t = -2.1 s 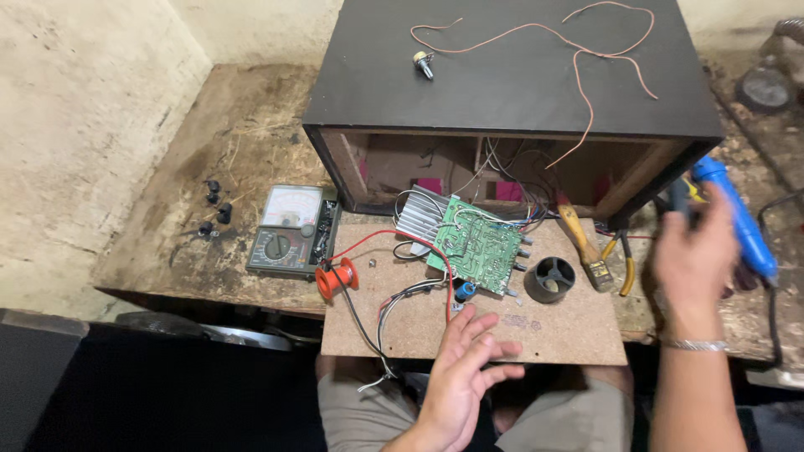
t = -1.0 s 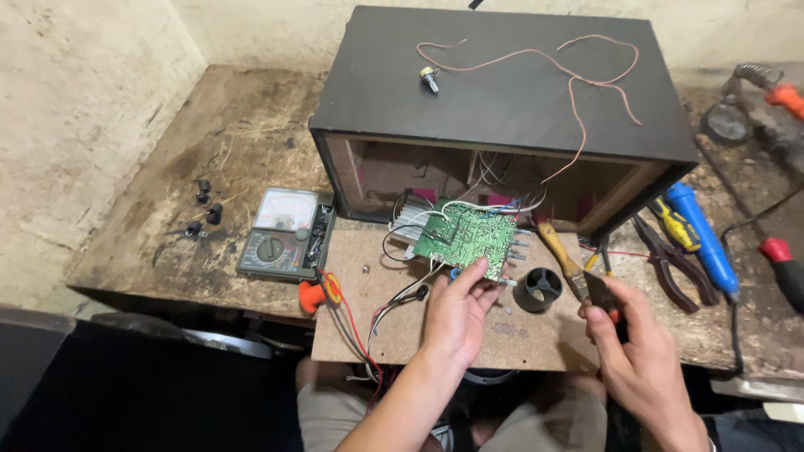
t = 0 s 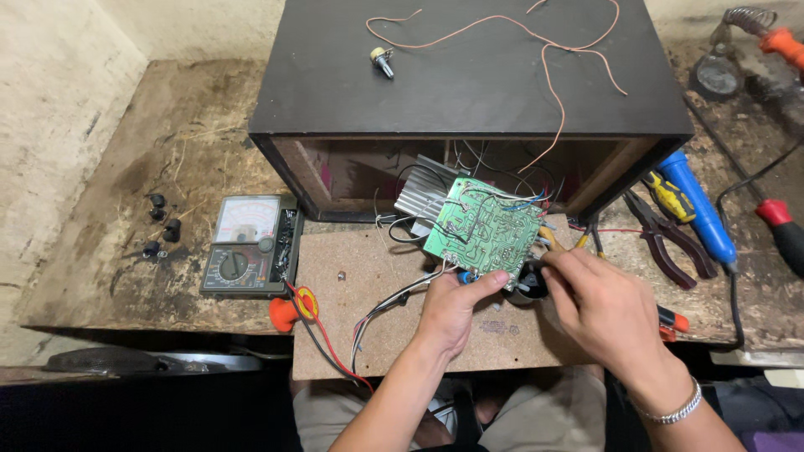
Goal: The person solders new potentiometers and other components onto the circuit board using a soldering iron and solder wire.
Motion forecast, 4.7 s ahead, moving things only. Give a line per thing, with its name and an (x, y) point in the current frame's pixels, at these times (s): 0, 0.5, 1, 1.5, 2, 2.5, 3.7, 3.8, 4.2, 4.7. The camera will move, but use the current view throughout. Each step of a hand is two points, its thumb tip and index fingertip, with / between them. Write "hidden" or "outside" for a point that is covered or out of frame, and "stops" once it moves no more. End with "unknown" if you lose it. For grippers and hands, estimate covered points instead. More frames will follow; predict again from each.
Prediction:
orange and black pliers: (613, 301) (611, 308) (611, 311) (616, 307) (612, 311) (615, 312) (616, 319) stops
right hand: (547, 274)/(548, 265) (549, 268)/(552, 260) (549, 274)/(559, 273) (550, 278)/(555, 270) (544, 292)/(549, 289) (544, 297)/(548, 288) (553, 282)/(555, 280) (548, 283)/(549, 278) stops

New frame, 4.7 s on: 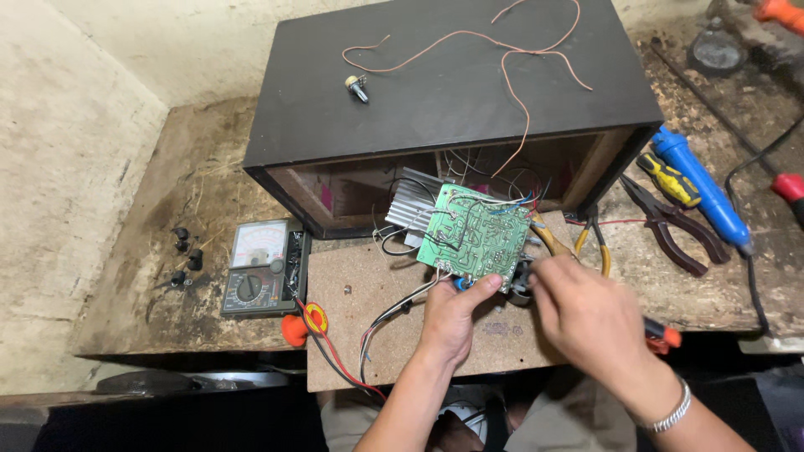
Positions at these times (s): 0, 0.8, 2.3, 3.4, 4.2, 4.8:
orange and black pliers: (603, 311) (606, 317) (606, 294) (610, 293) (608, 304) (610, 318)

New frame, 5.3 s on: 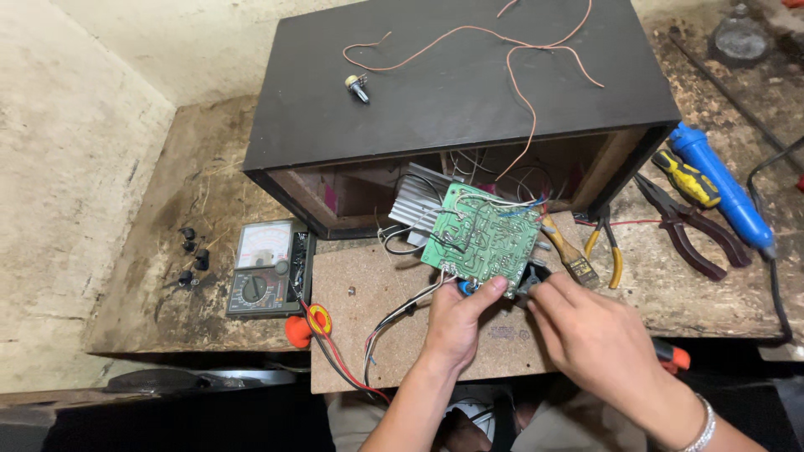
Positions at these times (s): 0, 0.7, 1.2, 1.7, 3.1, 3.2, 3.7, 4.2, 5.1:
orange and black pliers: (612, 329) (611, 331) (608, 330) (609, 328) (602, 316) (608, 311) (619, 294) (616, 297) (610, 308)
right hand: (531, 312)/(540, 304) (538, 301)/(545, 298) (536, 302)/(539, 294) (533, 308)/(539, 305) (531, 307)/(533, 291) (533, 304)/(533, 286) (537, 299)/(534, 285) (531, 302)/(527, 283) (538, 304)/(534, 288)

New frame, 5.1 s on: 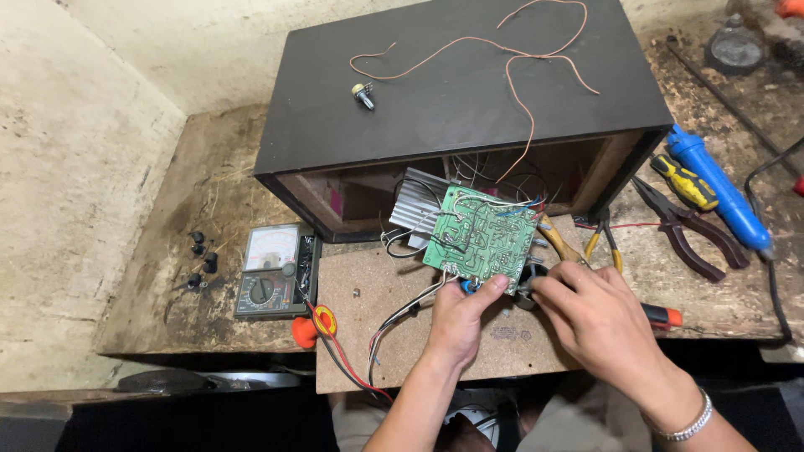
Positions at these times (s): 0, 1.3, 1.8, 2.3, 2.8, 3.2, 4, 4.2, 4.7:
green circuit board with heatsink: (479, 237) (481, 239) (467, 244) (461, 260) (461, 260) (476, 253) (447, 219) (448, 223) (465, 237)
orange and black pliers: (608, 306) (610, 303) (729, 214) (682, 217) stops
metal potentiometer: (363, 95) (363, 95) (363, 95) (363, 95) (566, 226) (585, 321) (528, 242) (528, 245) (511, 212)
left hand: (508, 280)/(501, 256) (509, 285)/(502, 261) (491, 281)/(466, 278) (489, 419)/(465, 356) (459, 371)/(462, 355) (490, 305)/(490, 265) (437, 215)/(424, 198) (428, 202)/(420, 192) (442, 217)/(434, 202)
right hand: (538, 303)/(534, 288) (541, 280)/(545, 272) (785, 162)/(756, 170) (382, 122)/(344, 89) (559, 220)/(555, 212) (589, 332)/(582, 309) (540, 235)/(537, 223) (538, 240)/(529, 230) (515, 218)/(512, 191)

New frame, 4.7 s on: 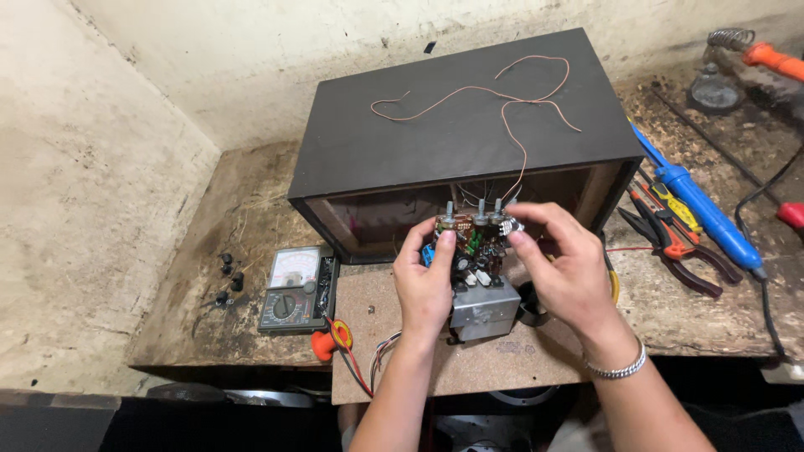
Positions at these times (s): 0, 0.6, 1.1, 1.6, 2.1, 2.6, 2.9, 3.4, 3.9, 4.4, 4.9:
green circuit board with heatsink: (471, 251) (450, 246) (440, 253) (441, 252) (442, 251) (439, 248) (427, 247) (429, 244) (434, 242) (442, 238) (449, 232)
metal potentiometer: (510, 227) (539, 252) (529, 279) stops
wooden paintbrush with red tip: (544, 258) (544, 258) (544, 258) (544, 258) (539, 253) (470, 246) (423, 235) (439, 233) (451, 233) (477, 225) (521, 242)
left hand: (450, 233)/(444, 221) (432, 242)/(427, 228) (419, 244)/(411, 234) (423, 250)/(412, 232) (426, 250)/(412, 227) (433, 256)/(411, 227) (436, 261)/(411, 231) (437, 261)/(412, 230) (438, 256)/(417, 226) (447, 255)/(425, 220) (441, 244)/(423, 216)
right hand: (512, 230)/(509, 207) (530, 261)/(531, 240) (560, 260)/(557, 248) (642, 222)/(670, 200) (555, 275)/(573, 264) (471, 249)/(468, 226) (425, 237)/(427, 225) (432, 232)/(430, 222) (437, 233)/(432, 226) (450, 222)/(461, 213) (514, 255)/(525, 238)

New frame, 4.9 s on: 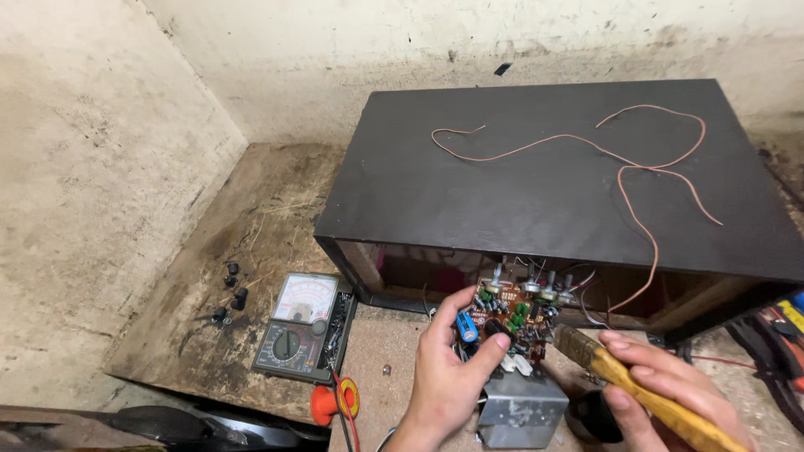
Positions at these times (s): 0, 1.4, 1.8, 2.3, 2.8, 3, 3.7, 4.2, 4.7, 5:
green circuit board with heatsink: (513, 321) (506, 348) (515, 352) (538, 361) (533, 364) (535, 368) (546, 372) (537, 363) (537, 362) (530, 356)
metal potentiometer: (599, 391) (599, 391) (599, 391) (619, 357) (596, 335) (571, 324) (568, 311) (558, 301) (556, 298) (550, 299)
wooden paintbrush with red tip: (634, 385) (799, 353) (723, 403) stops
left hand: (501, 337)/(479, 290) (509, 364)/(484, 308) (516, 375)/(492, 319) (531, 374)/(517, 307) (532, 384)/(520, 319) (536, 382)/(523, 318) (542, 384)/(533, 323) (536, 381)/(526, 320) stops
right hand: (610, 388)/(632, 371) (781, 385)/outside (632, 410)/(605, 376) (645, 375)/(636, 357) (594, 348)/(583, 335) (578, 335)/(568, 319) (585, 326)/(584, 338) (571, 315)/(567, 311) (562, 312)/(558, 298) (563, 314)/(562, 295)

